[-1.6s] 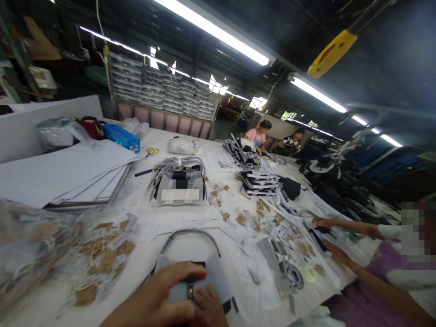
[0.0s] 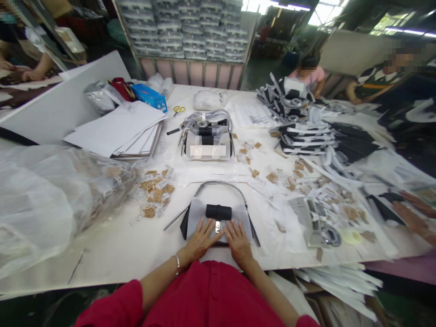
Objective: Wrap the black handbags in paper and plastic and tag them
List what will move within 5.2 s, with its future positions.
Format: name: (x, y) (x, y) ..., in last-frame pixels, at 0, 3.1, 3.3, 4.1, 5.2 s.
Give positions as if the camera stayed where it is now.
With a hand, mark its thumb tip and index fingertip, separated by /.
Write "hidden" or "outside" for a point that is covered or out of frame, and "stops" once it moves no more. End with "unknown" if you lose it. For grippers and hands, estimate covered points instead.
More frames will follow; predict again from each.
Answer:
black handbag with translucent wrap: (217, 221) (217, 221) (217, 221) (223, 214) (220, 214)

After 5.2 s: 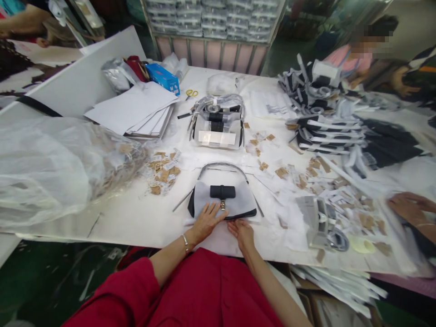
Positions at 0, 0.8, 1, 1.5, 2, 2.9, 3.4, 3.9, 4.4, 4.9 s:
black handbag with translucent wrap: (222, 200) (221, 194) (220, 193) (216, 192) (215, 193) (218, 191) (224, 182) (217, 188) (208, 178) (196, 176)
white paper strip: hidden (235, 207) (234, 204) (231, 201) (208, 210) (209, 211) (220, 195) (218, 201) (227, 185) (212, 180)
left hand: (212, 218)/(227, 212) (216, 213)/(222, 195) (216, 212)/(224, 194) (214, 207)/(222, 197) (214, 210)/(220, 201) (210, 212)/(222, 203) (215, 191)/(225, 190) (214, 198)/(225, 195) (206, 185)/(213, 177) (197, 187)/(197, 176)
right hand: (234, 217)/(237, 222) (233, 207)/(232, 204) (232, 204)/(230, 202) (228, 202)/(223, 198) (226, 202)/(218, 202) (225, 198)/(220, 200) (229, 188)/(225, 190) (235, 197)/(230, 200) (264, 212)/(263, 218) (268, 212)/(268, 210)

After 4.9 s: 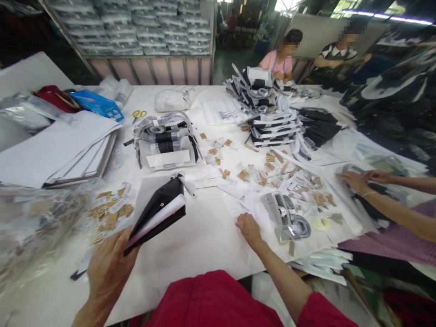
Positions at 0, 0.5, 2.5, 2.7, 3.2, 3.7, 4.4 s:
black handbag with translucent wrap: (151, 211) (143, 215) (119, 230) (120, 230) (164, 228) (188, 248) (185, 235)
white paper strip: (157, 219) (147, 223) (123, 239) (125, 239) (179, 245) hidden hidden
left hand: (136, 237)/(132, 224) (129, 244)/(122, 234) (99, 268)/(96, 254) (102, 260)/(93, 250) (144, 250)/(155, 238) (174, 274)/(186, 268) (181, 258)/(189, 249)
right hand: (238, 223)/(238, 221) (257, 210)/(256, 208) (243, 227)/(238, 226) (229, 234)/(227, 235) (197, 268)/(199, 269) (223, 249)/(221, 247) (199, 269)/(194, 252)

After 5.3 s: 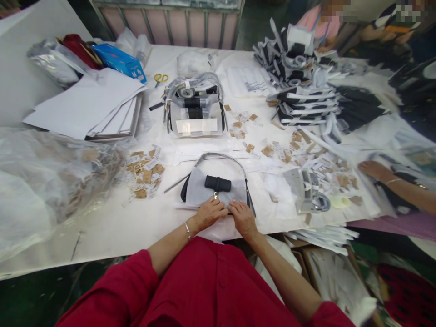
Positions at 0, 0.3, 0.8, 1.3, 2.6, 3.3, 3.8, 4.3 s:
left hand: (225, 213)/(225, 213) (223, 214)/(224, 214) (222, 213)/(223, 213) (222, 213)/(223, 213) (225, 214)/(226, 202) (226, 215)/(224, 211) (226, 214)/(223, 213) (224, 215)/(226, 217)
right hand: (233, 213)/(227, 209) (234, 187)/(230, 187) (229, 170)/(233, 164) (232, 184)/(231, 184) (226, 209)/(222, 209) (220, 226)/(224, 222) (231, 241)/(224, 242) (232, 237)/(226, 242)

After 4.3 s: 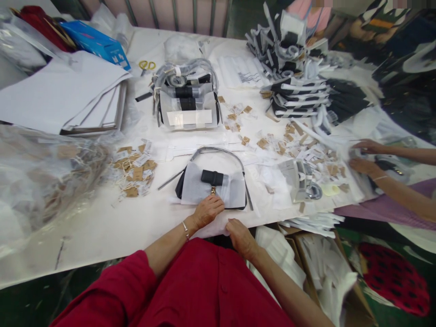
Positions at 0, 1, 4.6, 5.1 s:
black handbag with translucent wrap: (213, 187) (213, 187) hidden (201, 180)
right hand: (231, 230)/(225, 235) (227, 196)/(227, 199) (302, 292)/(304, 294) (355, 326)/outside

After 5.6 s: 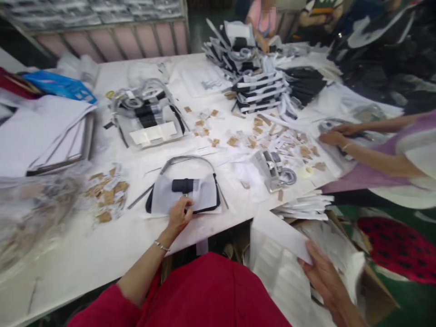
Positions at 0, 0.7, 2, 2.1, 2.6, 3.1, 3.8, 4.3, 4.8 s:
black handbag with translucent wrap: (184, 193) hidden (196, 197) stops
white paper strip: (283, 235) (152, 234) (175, 194) (172, 192) (173, 198) (173, 201) (175, 204) (174, 201) (172, 206)
right hand: (306, 241)/(299, 236) (182, 215)/(189, 209) (194, 204)/(192, 201) (193, 206)/(185, 201) (197, 207)/(184, 198) (189, 207)/(182, 204) (198, 211)/(186, 214) (192, 210)/(183, 206) (194, 209)/(186, 208)

